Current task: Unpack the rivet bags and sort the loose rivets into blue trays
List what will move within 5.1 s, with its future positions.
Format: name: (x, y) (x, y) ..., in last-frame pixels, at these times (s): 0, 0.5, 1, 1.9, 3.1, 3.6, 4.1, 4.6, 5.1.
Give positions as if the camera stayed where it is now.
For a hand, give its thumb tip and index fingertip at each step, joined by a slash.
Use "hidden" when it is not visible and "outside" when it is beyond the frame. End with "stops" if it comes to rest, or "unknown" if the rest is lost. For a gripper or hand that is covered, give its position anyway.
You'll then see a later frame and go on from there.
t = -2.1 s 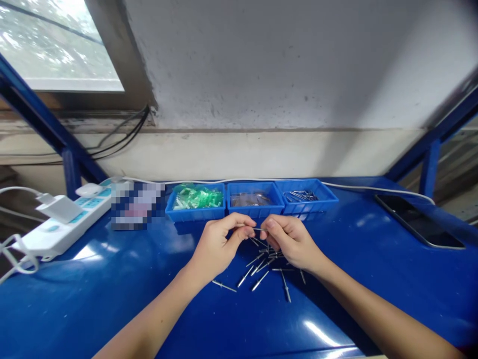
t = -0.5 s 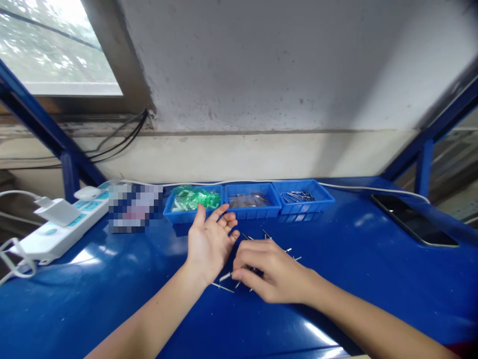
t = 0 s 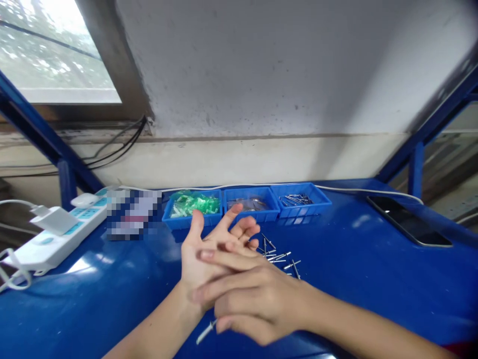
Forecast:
silver rivet: (205, 332) (251, 234) (251, 232) (246, 236) hidden hidden hidden hidden hidden
silver rivet: hidden hidden hidden hidden hidden (250, 260) (244, 242) (247, 239) (248, 235)
left hand: (198, 207)/(237, 207) (248, 238)/(254, 230) (248, 236)/(248, 248) (246, 233)/(247, 241) (240, 245)/(246, 245) (240, 255)/(240, 258) (235, 239)/(240, 242) (237, 234)/(244, 224) (241, 235)/(245, 241)
right hand: (223, 328)/(221, 324) (256, 233)/(259, 248) (263, 226)/(262, 229) (251, 237)/(247, 237) (307, 188)/(309, 186) unknown

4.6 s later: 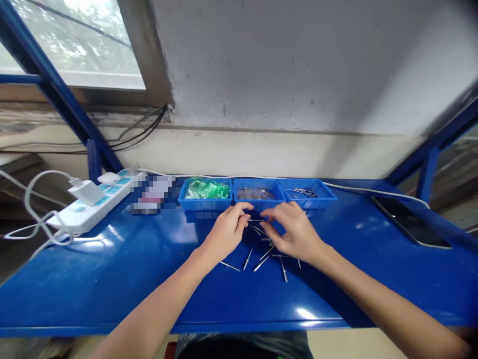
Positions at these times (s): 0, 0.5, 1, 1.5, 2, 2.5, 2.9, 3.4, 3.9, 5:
silver rivet: hidden hidden (256, 225) (254, 219) (295, 186) hidden hidden hidden hidden hidden
silver rivet: (248, 259) (248, 259) (248, 259) (248, 259) (248, 259) (248, 259) (248, 259) (248, 259) (248, 259) (247, 249)
left hand: (246, 216)/(253, 208) (250, 217)/(253, 222) (251, 229)/(248, 232) (247, 219)/(248, 220) (251, 227)/(248, 225) (244, 218)/(245, 225) (246, 214)/(242, 229) (250, 218)/(250, 230) (254, 231)/(255, 235) (249, 239)/(243, 247)
right hand: (262, 223)/(259, 219) (262, 220)/(259, 220) (288, 193)/(289, 185) (262, 218)/(259, 222) (293, 193)/(293, 195) (257, 225)/(255, 222) (255, 227)/(256, 227) (259, 227)/(259, 229) (289, 197)/(290, 194) (310, 186)/(320, 173)

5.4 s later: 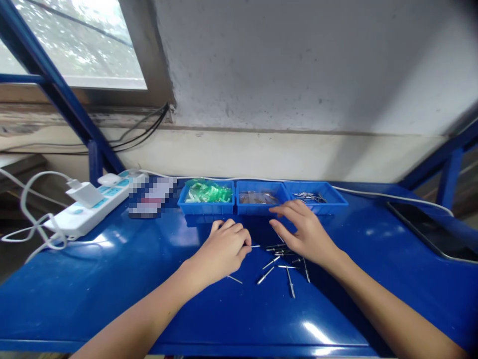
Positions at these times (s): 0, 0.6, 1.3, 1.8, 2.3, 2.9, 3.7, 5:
silver rivet: (253, 246) (260, 229) (313, 186) hidden hidden hidden hidden hidden
silver rivet: (235, 279) (235, 279) (232, 278) (251, 241) (255, 236) hidden hidden hidden
silver rivet: (265, 275) (265, 275) (265, 275) (265, 275) (265, 275) (260, 256) (247, 248) (269, 217)
left hand: (249, 246)/(248, 249) (253, 230)/(252, 230) (224, 273)/(225, 272) (246, 238)/(244, 245) (249, 233)/(248, 243) (253, 253)/(249, 258) (241, 241)/(247, 242) (261, 249)/(257, 245)
right hand: (274, 222)/(269, 212) (269, 231)/(266, 233) (319, 190)/(323, 183) (259, 244)/(255, 241) (259, 242)/(259, 239) (307, 196)/(307, 192) (259, 249)/(253, 236) (282, 219)/(281, 221)

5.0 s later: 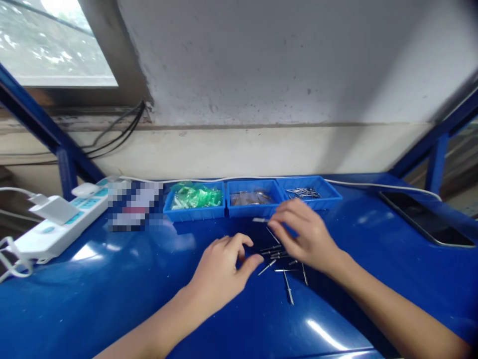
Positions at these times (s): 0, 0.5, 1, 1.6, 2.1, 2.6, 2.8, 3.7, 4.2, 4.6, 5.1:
silver rivet: (267, 267) (253, 247) (245, 238) hidden hidden hidden hidden hidden hidden hidden hidden
silver rivet: hidden hidden hidden (262, 243) (256, 231) (256, 226) (276, 206) hidden hidden hidden hidden
silver rivet: hidden hidden hidden hidden hidden hidden hidden hidden (231, 243) (239, 241) (243, 241)
left hand: (255, 255)/(250, 251) (243, 245)/(245, 253) (236, 232)/(241, 232) (253, 239)/(253, 246) (249, 231)/(248, 235) (250, 229)/(251, 233) (248, 231)/(249, 233) (229, 235)/(231, 240) (222, 242)/(224, 243) (228, 236)/(229, 246) (236, 240)/(235, 250)
right hand: (275, 222)/(273, 224) (264, 228)/(258, 220) (257, 238)/(254, 238) (287, 206)/(283, 201) (264, 230)/(263, 235) (267, 229)/(266, 232) (287, 205)/(286, 211) (241, 255)/(235, 235) (251, 242)/(247, 228) (249, 247)/(244, 241) (249, 247)/(250, 248)

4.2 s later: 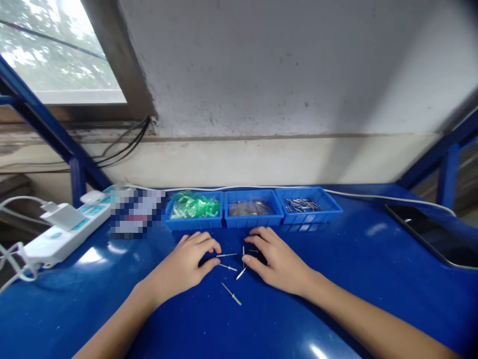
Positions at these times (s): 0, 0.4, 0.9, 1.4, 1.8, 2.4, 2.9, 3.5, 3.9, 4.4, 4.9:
silver rivet: (226, 255) (234, 254) (236, 255) hidden hidden hidden hidden hidden hidden hidden hidden
silver rivet: hidden hidden hidden (231, 265) (238, 261) (247, 244) hidden hidden hidden hidden hidden
silver rivet: hidden hidden hidden (240, 275) (240, 275) (240, 266) (239, 260) (236, 261) (239, 257) hidden hidden
silver rivet: (232, 294) (232, 294) (232, 294) (232, 294) (232, 294) (232, 294) (232, 294) (232, 294) (232, 294) (219, 309) (240, 268)
left hand: (217, 255)/(219, 255) (223, 249)/(224, 259) (229, 254)/(229, 264) (223, 260)/(223, 268) (226, 257)/(231, 255) (236, 268)/(239, 266) (231, 258)/(231, 264) (229, 253)/(227, 268) (230, 258)/(232, 270) (214, 292)/(216, 306) (226, 260)/(235, 263)
right hand: (246, 256)/(243, 240) (242, 261)/(238, 254) (242, 262)/(244, 263) (295, 210)/(294, 206) (247, 264)/(242, 261) (266, 245)/(264, 245) (255, 250)/(253, 237) (247, 265)/(245, 262) (248, 264)/(246, 260) (319, 196)/(324, 189) (244, 275)/(240, 268)

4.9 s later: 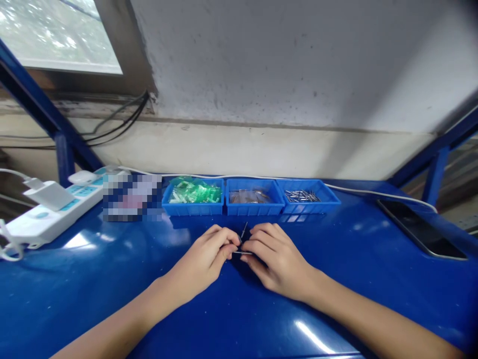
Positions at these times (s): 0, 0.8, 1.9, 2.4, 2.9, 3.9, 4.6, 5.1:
silver rivet: (241, 252) (273, 211) hidden hidden hidden hidden hidden hidden
silver rivet: (244, 230) (244, 230) (244, 230) (244, 230) (244, 227) (255, 233) (255, 230) hidden
left hand: (229, 244)/(237, 247) (238, 241)/(242, 243) (236, 241)/(237, 247) (236, 239)/(237, 246) (242, 232)/(241, 231) (247, 232)/(247, 235) (252, 240)/(250, 245) (251, 251)/(248, 250)
right hand: (247, 258)/(243, 252) (290, 209)/(287, 212) (252, 247)/(251, 243) (252, 248)/(250, 244) (314, 187)/(316, 179) (263, 235)/(259, 236) (272, 228)/(269, 230) (280, 211)/(277, 207)

